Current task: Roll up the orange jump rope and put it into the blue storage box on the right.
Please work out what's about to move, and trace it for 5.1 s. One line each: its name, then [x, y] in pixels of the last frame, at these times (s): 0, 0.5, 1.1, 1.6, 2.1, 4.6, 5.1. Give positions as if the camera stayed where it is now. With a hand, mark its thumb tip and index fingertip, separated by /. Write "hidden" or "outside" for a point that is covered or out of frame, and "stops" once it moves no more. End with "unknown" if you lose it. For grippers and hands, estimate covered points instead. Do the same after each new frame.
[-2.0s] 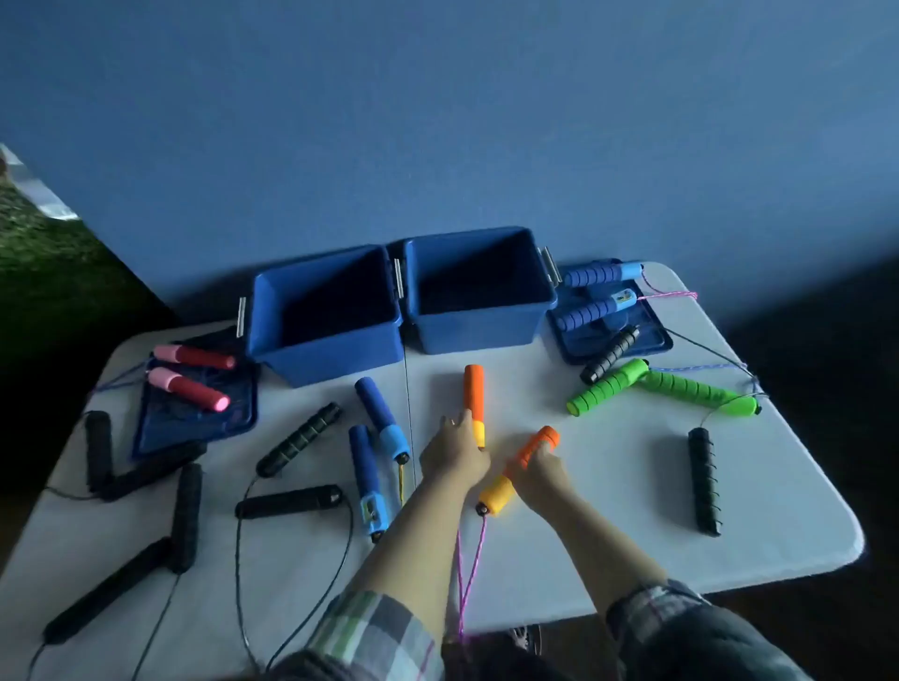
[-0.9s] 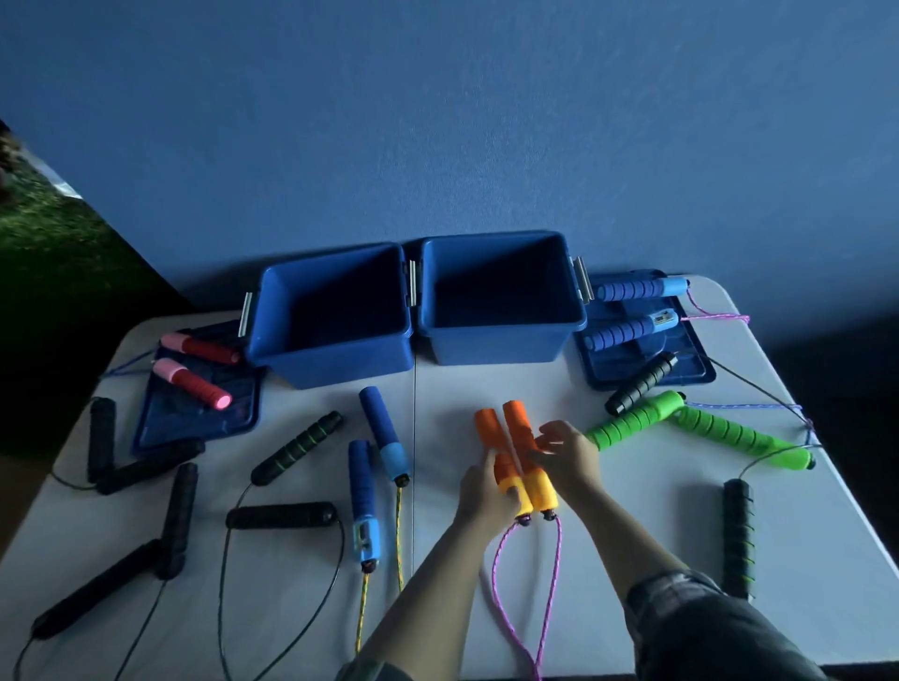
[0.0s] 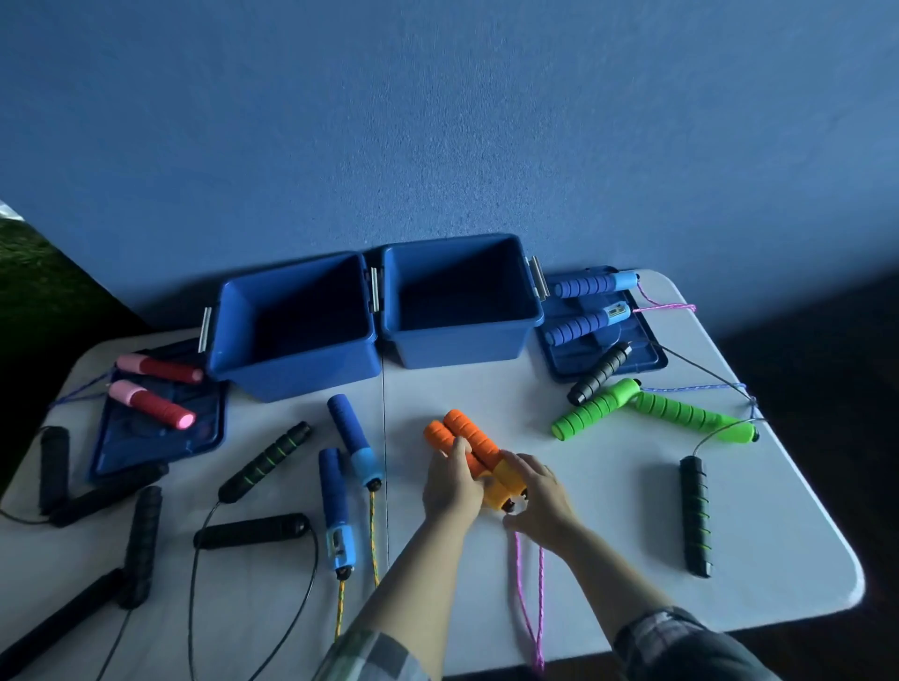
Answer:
orange jump rope with pink cord: [478, 459] [476, 480] [474, 490] [478, 436] [419, 357] [429, 443] [348, 326]
left hand: [489, 471]/[467, 442] [498, 499]/[467, 450] [482, 517]/[496, 484] [478, 470]/[502, 437] [441, 360]/[427, 323] [424, 497]/[414, 395] [353, 368]/[329, 280]
right hand: [506, 525]/[503, 453] [525, 502]/[537, 460] [534, 494]/[521, 479] [525, 403]/[518, 397] [447, 431]/[435, 446] [452, 347]/[449, 346] [421, 408]/[405, 415]

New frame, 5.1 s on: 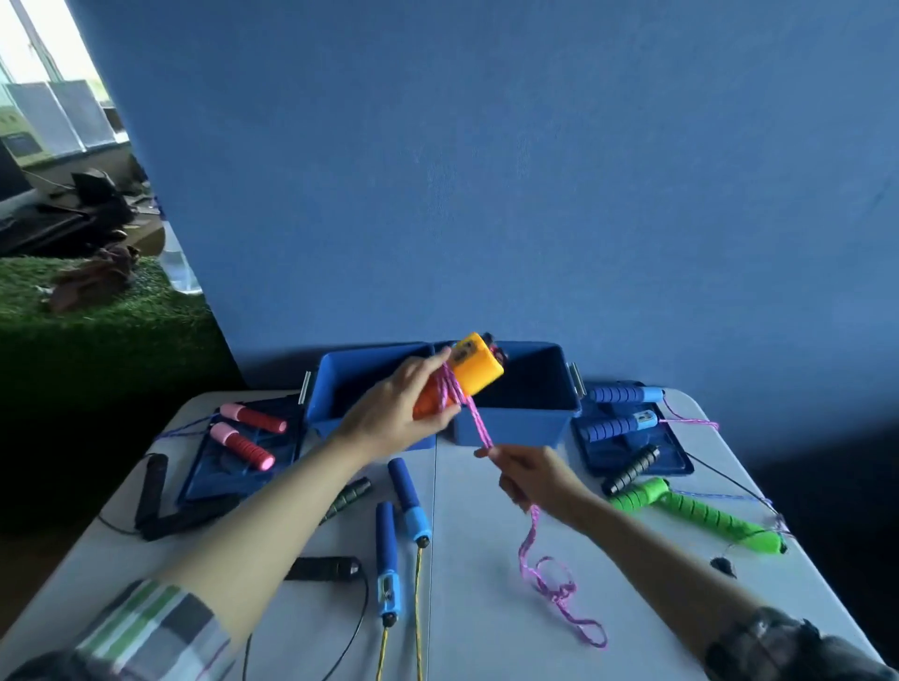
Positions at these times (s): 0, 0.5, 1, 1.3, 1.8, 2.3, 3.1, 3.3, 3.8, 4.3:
orange jump rope with pink cord: [449, 382] [422, 441] [487, 464] [470, 424] [432, 434] [490, 490] [443, 412] [415, 414] [464, 503] [475, 513]
left hand: [454, 408]/[445, 348] [420, 465]/[425, 410] [494, 486]/[496, 425] [474, 452]/[469, 391] [429, 453]/[429, 401] [476, 520]/[500, 454] [443, 428]/[429, 382] [415, 433]/[406, 390] [449, 527]/[477, 479] [457, 538]/[492, 496]
right hand: [490, 454]/[477, 459] [486, 440]/[483, 445] [535, 438]/[524, 446] [504, 465]/[490, 458] [497, 485]/[500, 503] [505, 434]/[500, 433] [489, 502]/[493, 509] [480, 519]/[498, 527] [537, 468]/[500, 449] [518, 497]/[514, 490]

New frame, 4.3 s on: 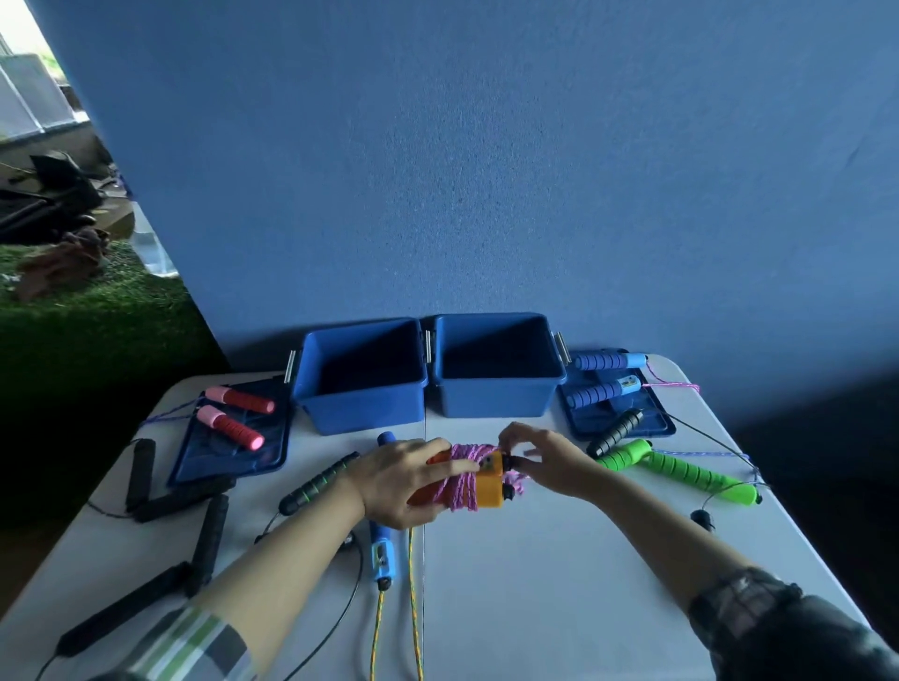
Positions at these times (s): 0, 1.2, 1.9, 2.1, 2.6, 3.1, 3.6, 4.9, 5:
orange jump rope with pink cord: [462, 477] [451, 432] [480, 458] [487, 465] [499, 473] [493, 490] [501, 510] [512, 410] [510, 400]
left hand: [445, 502]/[478, 459] [453, 447]/[447, 403] [472, 469]/[485, 421] [476, 479]/[489, 429] [486, 487]/[516, 441] [490, 510]/[515, 466] [505, 538]/[529, 482] [497, 400]/[497, 380] [491, 388]/[494, 365]
right hand: [504, 460]/[500, 454] [476, 496]/[486, 483] [516, 451]/[502, 443] [517, 450]/[519, 419] [527, 448]/[518, 442] [532, 462]/[523, 457] [503, 466]/[491, 461] [499, 381]/[504, 369] [500, 375]/[500, 365]

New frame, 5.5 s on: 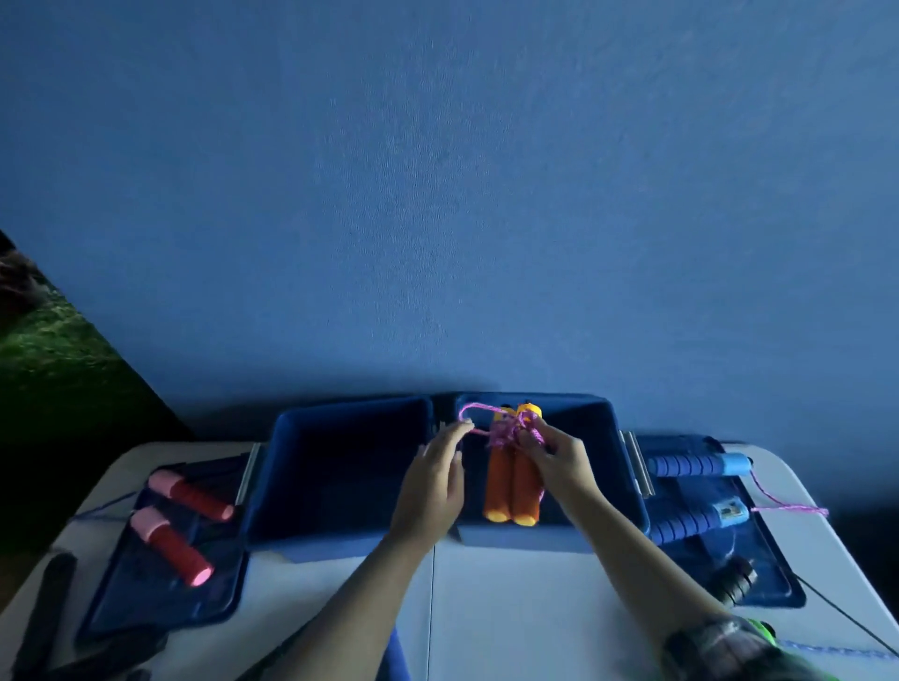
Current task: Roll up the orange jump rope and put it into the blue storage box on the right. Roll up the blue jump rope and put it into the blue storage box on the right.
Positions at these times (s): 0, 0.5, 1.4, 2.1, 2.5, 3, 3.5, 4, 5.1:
orange jump rope with pink cord: [513, 463] [485, 476] [484, 478] [484, 491] stops
blue jump rope with yellow cord: [395, 656] [395, 656] [395, 656] [395, 656] outside outside outside outside outside
left hand: [455, 454]/[465, 420] [460, 462]/[451, 430] [463, 499]/[451, 471] [468, 619]/[467, 564] outside/[367, 680] outside outside outside outside
right hand: [517, 435]/[518, 420] [477, 467]/[480, 464] [509, 485]/[494, 476] [521, 629]/[523, 587] outside/[410, 680] outside outside outside [557, 672]/[524, 647]

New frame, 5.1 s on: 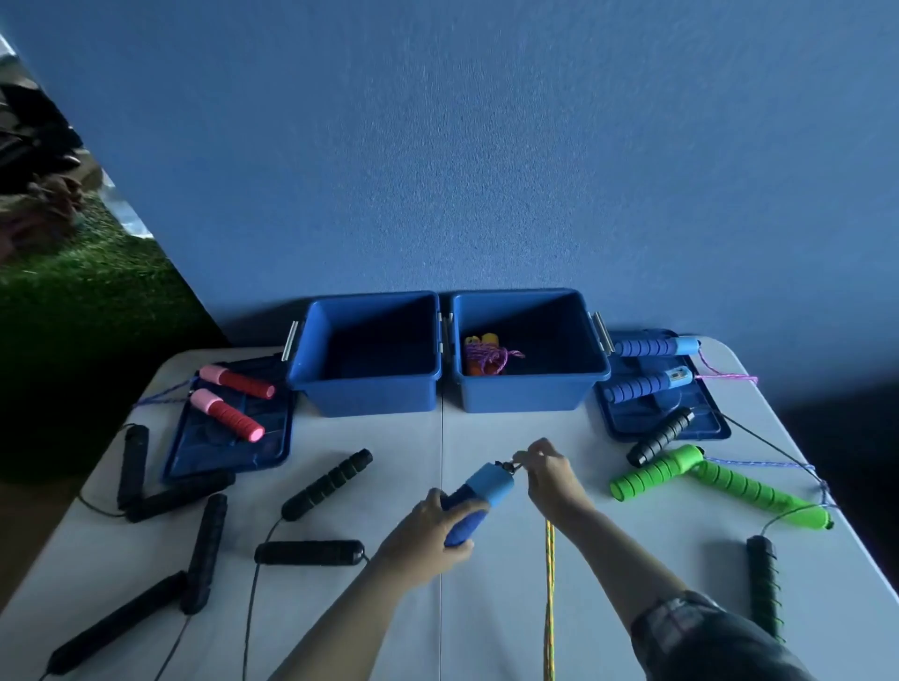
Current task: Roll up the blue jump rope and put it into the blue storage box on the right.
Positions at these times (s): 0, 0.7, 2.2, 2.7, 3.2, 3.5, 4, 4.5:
blue jump rope with yellow cord: [471, 506] [432, 346] [517, 465] [401, 320] [444, 444] [495, 444] [388, 326] [467, 482]
left hand: [467, 539]/[486, 502] [449, 364]/[440, 328] [497, 504]/[512, 412] [425, 358]/[394, 324] [433, 476]/[441, 405] [486, 492]/[486, 406] [412, 372]/[387, 330] [440, 506]/[472, 447]
right hand: [540, 470]/[515, 460] [462, 426]/[454, 439] [525, 407]/[521, 401] [476, 456]/[464, 471] [501, 361]/[495, 376] [546, 387]/[531, 393] [487, 472]/[473, 494] [509, 394]/[502, 408]

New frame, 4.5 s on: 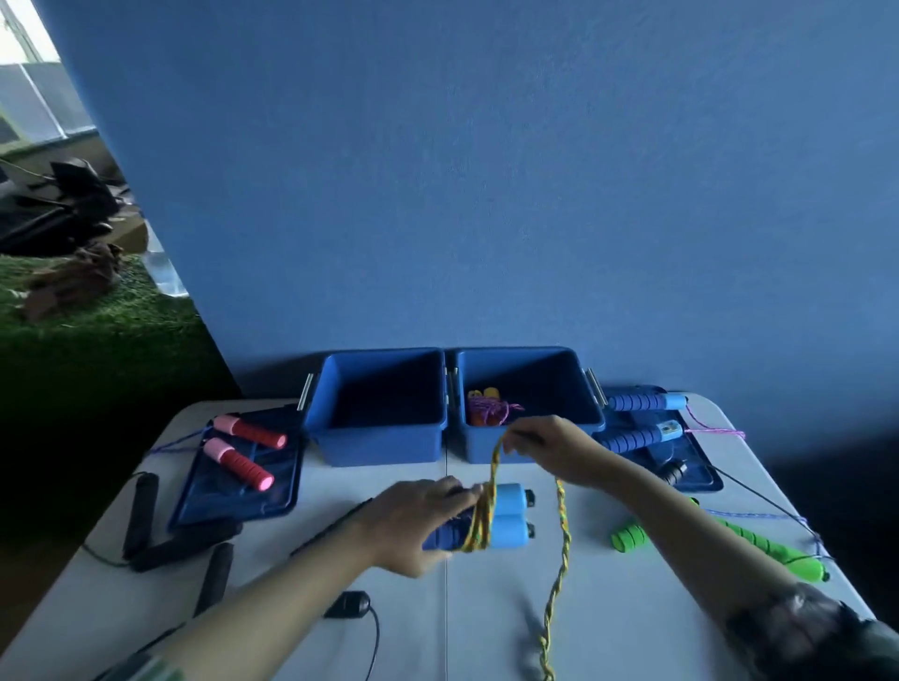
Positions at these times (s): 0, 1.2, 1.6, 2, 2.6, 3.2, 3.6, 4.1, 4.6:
blue jump rope with yellow cord: [478, 518] [471, 521] [439, 449] [435, 485] [471, 539] [478, 541] [481, 534] [478, 514] [476, 500]
left hand: [449, 549]/[478, 491] [443, 551]/[459, 504] [432, 484]/[422, 449] [419, 515]/[431, 450] [448, 554]/[477, 487] [465, 569]/[479, 490] [491, 560]/[497, 497] [485, 528]/[475, 472] [488, 521]/[472, 460]
right hand: [512, 439]/[507, 451] [492, 465]/[489, 467] [476, 494]/[469, 499] [489, 534]/[487, 538] [492, 520]/[502, 482] [490, 504]/[498, 484] [497, 497]/[490, 487] [502, 475]/[497, 470] [509, 468]/[505, 470]

